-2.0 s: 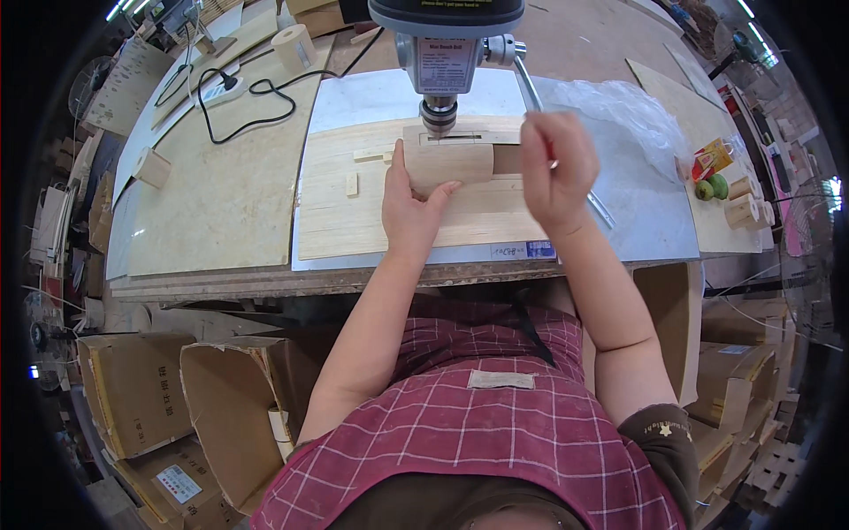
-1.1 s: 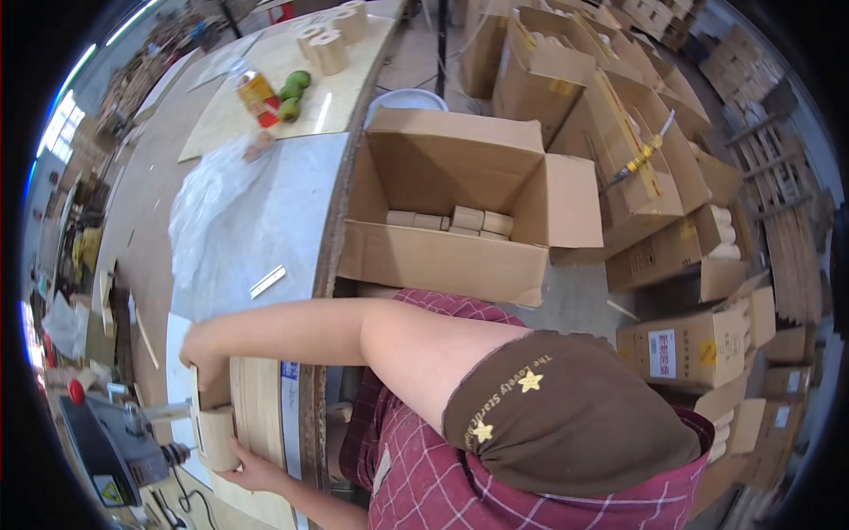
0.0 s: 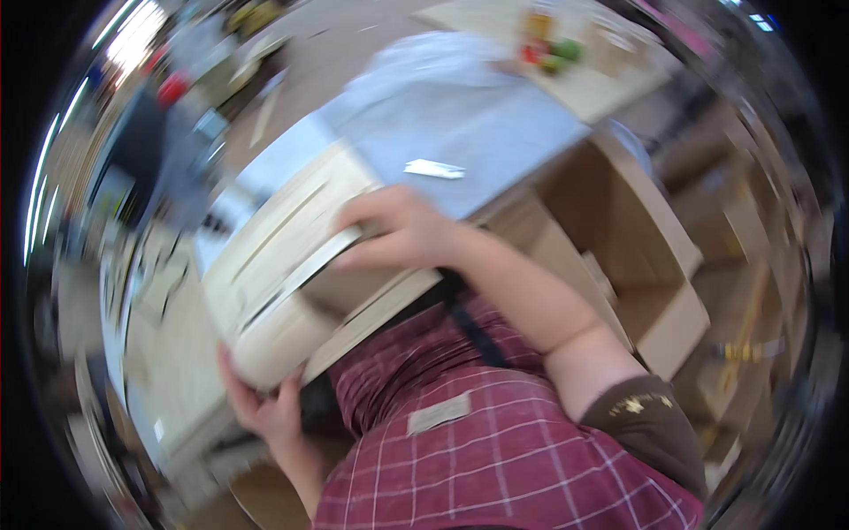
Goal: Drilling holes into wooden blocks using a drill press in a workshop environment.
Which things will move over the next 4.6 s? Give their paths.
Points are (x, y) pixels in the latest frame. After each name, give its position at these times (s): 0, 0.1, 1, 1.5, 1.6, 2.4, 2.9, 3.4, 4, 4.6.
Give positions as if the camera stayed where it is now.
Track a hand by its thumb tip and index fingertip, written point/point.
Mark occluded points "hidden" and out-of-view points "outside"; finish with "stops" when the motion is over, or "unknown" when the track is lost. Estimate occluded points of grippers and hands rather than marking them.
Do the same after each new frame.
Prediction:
drill press feed lever with red knob: (172, 95) (172, 95) (172, 95) (172, 95) (172, 95) (172, 95) (172, 95) (172, 95) (172, 95) (219, 134)
cylindrical wooden block: (281, 342) (293, 331) (233, 373) (256, 382) (261, 379) (282, 288) (277, 246) (270, 244) stops
wooden drilling jig with slotted metal guide: (348, 282) (370, 277) (427, 280) (361, 287) (361, 288) (347, 237) (337, 194) (331, 193) (323, 202) (322, 202)
left hand: (295, 364)/(221, 345) (307, 359)/(228, 336) (203, 394)/(201, 376) (217, 391)/(214, 377) (220, 382)/(216, 368) (288, 310)/(240, 286) (295, 265)/(236, 261) (289, 261)/(232, 258) stops
right hand: (346, 264)/(340, 235) (363, 256)/(354, 232) (448, 236)/(439, 214) (377, 269)/(360, 247) (373, 277)/(356, 256) (348, 230)/(340, 214) (341, 196)/(334, 168) (331, 196)/(325, 171) (201, 58)/(214, 51) (211, 111)/(223, 100)

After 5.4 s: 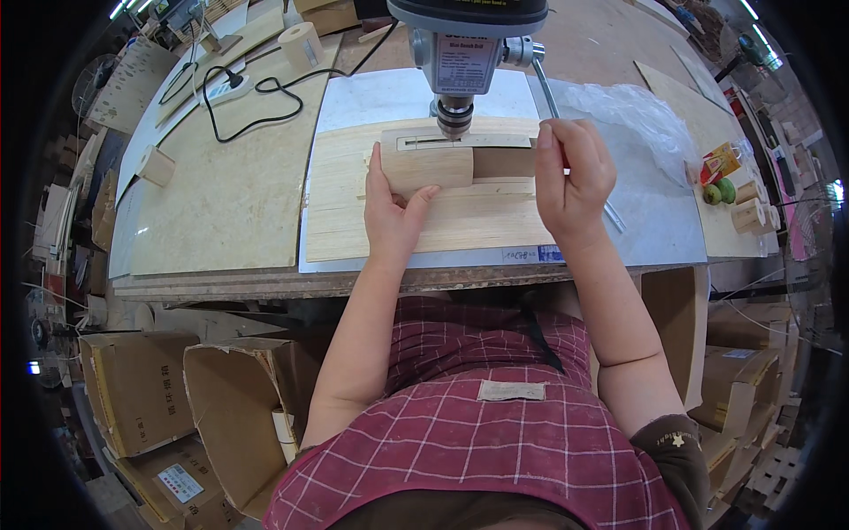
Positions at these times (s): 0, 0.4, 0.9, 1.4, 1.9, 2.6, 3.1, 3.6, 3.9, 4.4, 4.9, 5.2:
drill press feed lever with red knob: (548, 95) (540, 101) (556, 84) (553, 8) (582, 18) (555, 92) (541, 100) (564, 68) (558, 5) outside stops
cylindrical wooden block: (427, 163) (426, 164) (426, 164) (429, 162) (458, 160) (459, 161) (458, 160) (457, 161) (458, 159) (458, 161) (377, 252) (279, 271)
wooden drilling jig with slotted metal guide: (495, 162) (492, 162) (494, 162) (497, 161) (523, 161) (517, 161) (509, 159) (523, 162) (525, 160) (520, 161) (479, 250) (494, 261)
left hand: (435, 191)/(377, 147) (434, 191)/(378, 147) (432, 189)/(376, 145) (436, 189)/(380, 145) (465, 190)/(406, 145) (467, 189)/(407, 142) (466, 188)/(407, 141) (464, 189)/(406, 142) (465, 186)/(407, 139) (461, 190)/(406, 143) (366, 287)/(315, 222) (254, 289)/(218, 251)
right hand: (543, 133)/(544, 137) (523, 142)/(527, 139) (543, 119)/(551, 126) outside outside (545, 125)/(548, 131) (522, 142)/(524, 135) (562, 71)/(568, 81) outside (528, 158)/(535, 133) (531, 229)/(532, 210) (562, 241)/(563, 224)

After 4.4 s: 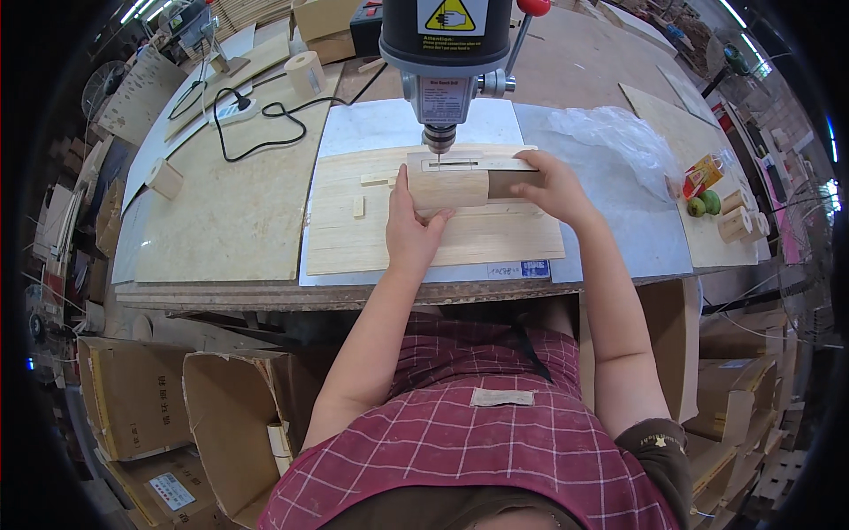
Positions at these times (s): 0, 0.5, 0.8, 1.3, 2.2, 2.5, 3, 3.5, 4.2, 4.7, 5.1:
cylindrical wooden block: (447, 184) (371, 265) (282, 278) (276, 272) (264, 334) (215, 362) (245, 418) (317, 424) (334, 436) hidden hidden
wooden drilling jig with slotted metal guide: (504, 183) (464, 265) (476, 277) (458, 286) (452, 297) (443, 296) (451, 276) (445, 273) (448, 290) (425, 302) (595, 249)
left hand: (450, 211)/(400, 168) (361, 297)/(316, 236) (259, 293)/(227, 257) (225, 290)/(254, 249) (215, 306)/(239, 278) (178, 383)/(189, 361) (234, 430)/(234, 424) (307, 429)/(306, 430) (341, 453)/(328, 448) (333, 426)/(331, 414) (288, 411)/(286, 399)
right hand: (511, 180)/(517, 157) (512, 244)/(514, 227) (542, 255)/(543, 239) (525, 272)/(526, 252) (523, 277)/(522, 256) (530, 268)/(523, 247) (534, 233)/(532, 220) (520, 225)/(522, 211) (529, 245)/(527, 229) (522, 277)/(522, 255) (661, 257)/(666, 234)

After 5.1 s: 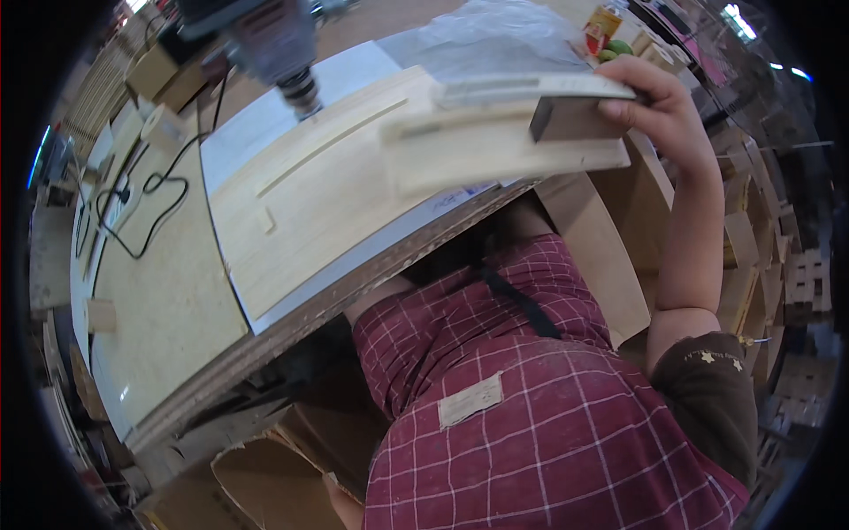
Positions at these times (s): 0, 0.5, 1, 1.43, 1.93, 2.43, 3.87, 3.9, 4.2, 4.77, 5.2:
wooden drilling jig with slotted metal guide: (517, 130) (589, 111) stops
pair of cylindrical wooden blocks: hidden hidden hidden (602, 251) (586, 262) (578, 278) (647, 202) (655, 195) (684, 137) (526, 32) (440, 52)
left hand: (328, 464)/(319, 453) (242, 440)/(220, 426) (449, 273)/(449, 227) (562, 184)/(570, 166) (546, 162)/(552, 159) (552, 167)/(554, 162) (561, 163)/(562, 159) (562, 163)/(563, 159) (564, 211)/(568, 203) (493, 299)/(487, 291) (486, 302)/(480, 293)
right hand: (602, 107)/(593, 80) (613, 113)/(617, 104) (620, 128)/(621, 115) (597, 260)/(598, 257) (569, 267)/(567, 266) (555, 272)/(557, 265) (655, 224)/(666, 211) (664, 218)/(675, 204) (707, 165)/(716, 140) (563, 51)/(553, 22) (457, 59)/(440, 37)

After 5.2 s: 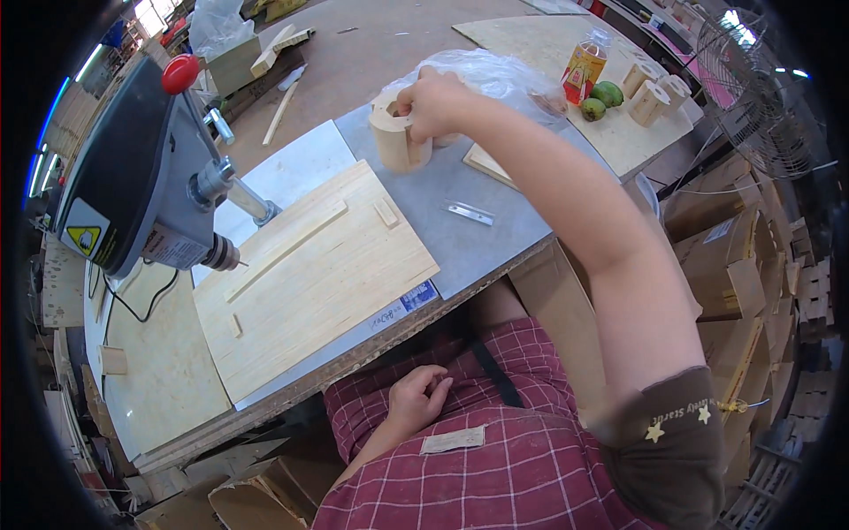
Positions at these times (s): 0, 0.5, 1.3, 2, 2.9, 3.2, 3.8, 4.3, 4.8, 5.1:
wooden drilling jig with slotted metal guide: (488, 162) (488, 162) (553, 153) (543, 156) stops
pair of cylindrical wooden blocks: (405, 132) (409, 116) stops
cylindrical wooden block: hidden hidden hidden (579, 336) (547, 334) (628, 280) (467, 146) (432, 140) stops
clear plastic bag: (491, 77) (491, 77) (491, 77) (491, 77) (491, 77) (491, 77) (491, 77) (491, 77) (449, 82) (512, 4)
left hand: (449, 381)/(444, 373) (455, 379)/(450, 371) (510, 338)/(511, 329) (565, 258)/(565, 253) (564, 239)/(566, 236) (564, 230)/(562, 210) (501, 279)/(480, 234) (520, 258)/(540, 219) stops
right hand: (420, 141)/(405, 114) (494, 140)/(484, 95) (590, 164)/(592, 145) (567, 327)/(565, 323) (544, 335)/(545, 325) (635, 294)/(645, 282) (463, 176)/(468, 140) (490, 87)/(496, 55) (507, 96)/(504, 86) (535, 37)/(538, 36)

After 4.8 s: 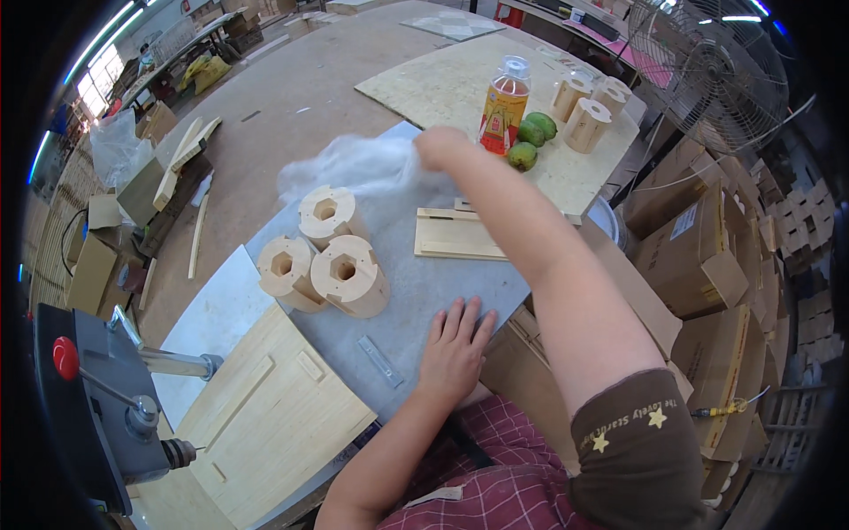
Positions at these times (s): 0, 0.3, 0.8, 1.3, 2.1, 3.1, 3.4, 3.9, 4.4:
pair of cylindrical wooden blocks: hidden hidden hidden (593, 369) (555, 386) (544, 396) (549, 372) (573, 381) (373, 329)
clear plastic bag: (358, 164) (411, 49) (378, 85) (328, 155) stops
left hand: (479, 355)/(490, 314) (479, 357)/(492, 314) (474, 360)/(487, 316) (462, 355)/(489, 304) (479, 321)/(498, 298) (479, 336)/(490, 318) (480, 331)/(496, 310) (510, 430)/(514, 418) (388, 473)/(384, 460)
right hand: (426, 164)/(421, 149) (444, 82)/(449, 78) (445, 108)/(451, 88) (632, 292)/(635, 278) (527, 400)/(530, 382) (540, 412)/(536, 397) (552, 391)/(554, 371) (617, 379)/(633, 331) (400, 331)/(374, 318)

